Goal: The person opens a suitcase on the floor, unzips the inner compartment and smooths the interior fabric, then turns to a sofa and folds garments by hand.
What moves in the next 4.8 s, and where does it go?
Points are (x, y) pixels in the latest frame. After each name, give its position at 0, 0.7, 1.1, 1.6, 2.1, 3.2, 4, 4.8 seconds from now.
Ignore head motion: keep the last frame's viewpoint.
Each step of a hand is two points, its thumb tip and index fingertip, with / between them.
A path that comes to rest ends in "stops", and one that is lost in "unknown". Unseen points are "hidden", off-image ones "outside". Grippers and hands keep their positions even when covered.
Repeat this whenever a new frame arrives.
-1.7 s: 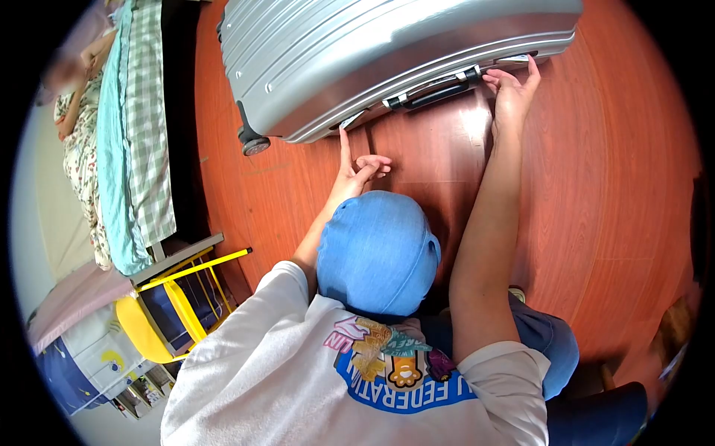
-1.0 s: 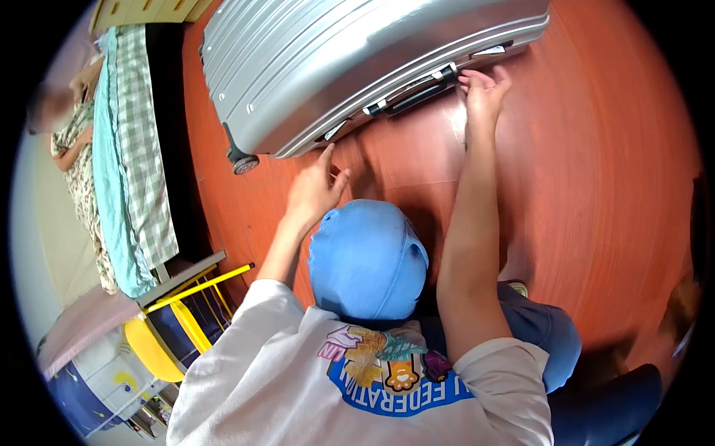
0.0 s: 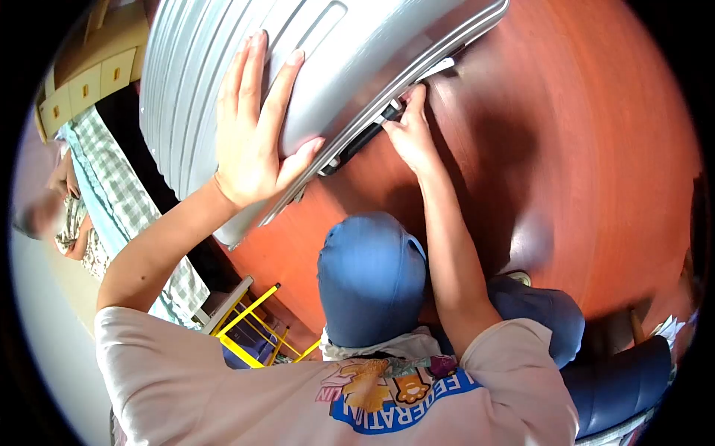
silver hard-shell suitcase with blue lining: (296, 95) (304, 100) (305, 92) (295, 96) (304, 86) (285, 69) (284, 106) (287, 101)
left hand: (319, 133)/(302, 53) (342, 133)/(316, 53) (340, 134)/(312, 49) (338, 131)/(310, 47) (335, 136)/(319, 57) unknown
right hand: (383, 117)/(397, 90) (392, 131)/(393, 129) (384, 131)/(393, 131) (382, 130)/(392, 132) (389, 131)/(390, 138) (395, 124)/(393, 128) (398, 127)/(393, 132) (398, 127)/(394, 136)

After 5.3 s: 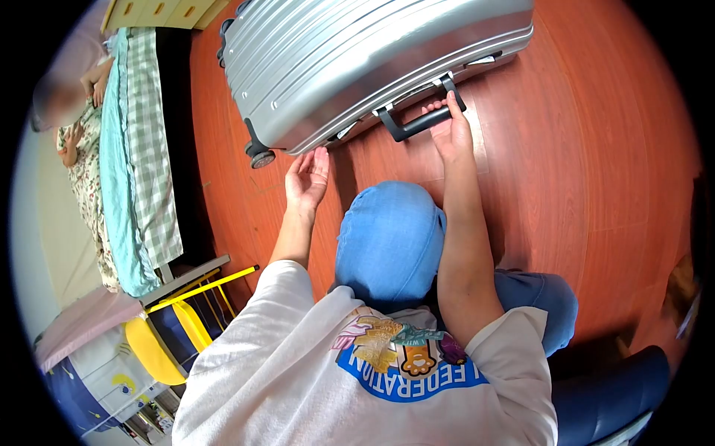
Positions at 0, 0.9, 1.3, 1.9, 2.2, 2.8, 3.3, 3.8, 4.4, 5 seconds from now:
silver hard-shell suitcase with blue lining: (366, 62) (374, 44) (365, 34) (368, 42) (368, 42) (368, 42) (368, 42) (358, 22) (359, 27) (366, 30)
left hand: (299, 156)/(311, 151) (344, 158)/(338, 140) (340, 154)/(333, 139) (366, 178)/(364, 168) (386, 186)/(391, 189) (387, 186)/(394, 190) (293, 152)/(289, 151) (249, 142)/(259, 131) (221, 134)/(236, 118) (249, 143)/(259, 132)
right hand: (451, 93)/(446, 100) (492, 73)/(492, 58) (500, 74)/(493, 57) (493, 111)/(492, 106) (475, 135)/(468, 135) (476, 137)/(469, 136) (537, 70)/(528, 75) outside outside outside

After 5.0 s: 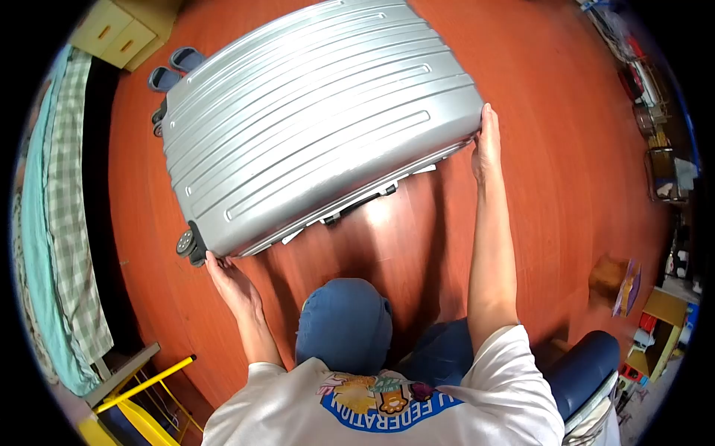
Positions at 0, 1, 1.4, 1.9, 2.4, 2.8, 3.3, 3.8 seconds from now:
silver hard-shell suitcase with blue lining: (318, 128) (320, 111) (330, 130) (322, 133) (330, 155) (346, 145) (333, 144) (318, 134)
left hand: (206, 257)/(211, 241) (204, 243)/(205, 231) (195, 239)/(195, 228) (193, 233)/(193, 220) (190, 231)/(200, 215) (183, 216)/(197, 214) (181, 221)/(195, 218) (178, 223)/(188, 222)
right hand: (490, 105)/(480, 102) (496, 120)/(477, 118) (493, 151)/(474, 153) (486, 115)/(471, 132) (482, 143)/(477, 159) (483, 160)/(487, 165) (485, 156)/(491, 162) (479, 138)/(481, 164)

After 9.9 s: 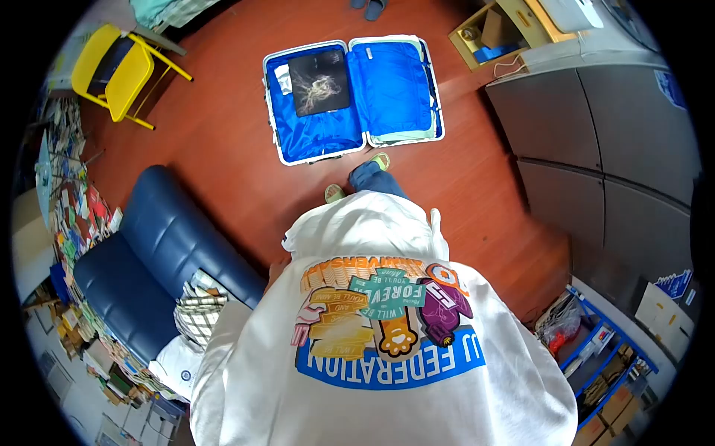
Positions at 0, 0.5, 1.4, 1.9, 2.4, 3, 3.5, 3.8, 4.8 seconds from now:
left hand: (289, 261)/(287, 262) (298, 267)/(300, 269) (333, 278)/(334, 280) (372, 301)/(373, 302) (377, 293)/(376, 297) (366, 218)/(361, 227) (423, 156)/(417, 153) (414, 101)/(411, 90) (413, 93)/(410, 80)
right hand: (441, 266)/(443, 266) (442, 269)/(443, 268) (450, 228)/(452, 226) (463, 208)/(464, 206) (471, 211)/(471, 210) (499, 204)/(497, 207) (480, 141)/(480, 139) (443, 111)/(445, 104) (420, 96)/(425, 86)

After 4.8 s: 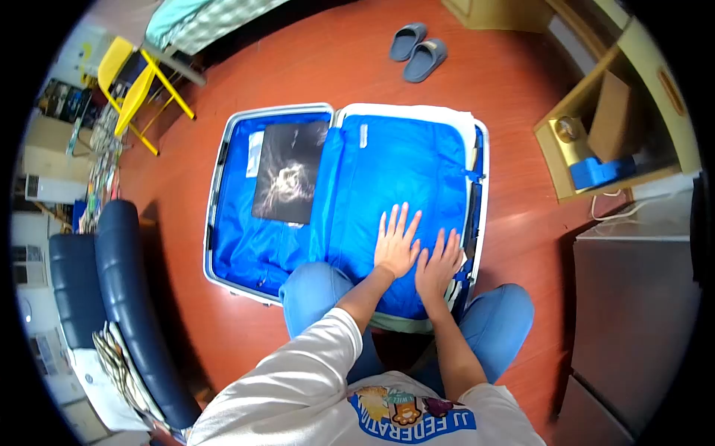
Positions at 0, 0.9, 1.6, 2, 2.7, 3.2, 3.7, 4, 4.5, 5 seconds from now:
silver hard-shell suitcase with blue lining: (344, 206) (344, 206) (344, 206) (344, 206) (361, 203) (372, 199) (376, 210) stops
left hand: (417, 240)/(418, 212) (419, 237)/(419, 208) (419, 237)/(419, 209) (445, 206)/(450, 192) (469, 179)/(469, 175) (472, 180)/(467, 171) (427, 238)/(431, 211) (426, 236)/(431, 212) unknown
right hand: (427, 254)/(446, 234) (428, 245)/(446, 225) (429, 245)/(449, 226) (430, 247)/(451, 226) (430, 247)/(450, 226) (430, 246)/(451, 226) (431, 245)/(451, 228) (440, 261)/(455, 250) (458, 265)/(454, 280) (458, 267)/(457, 278)

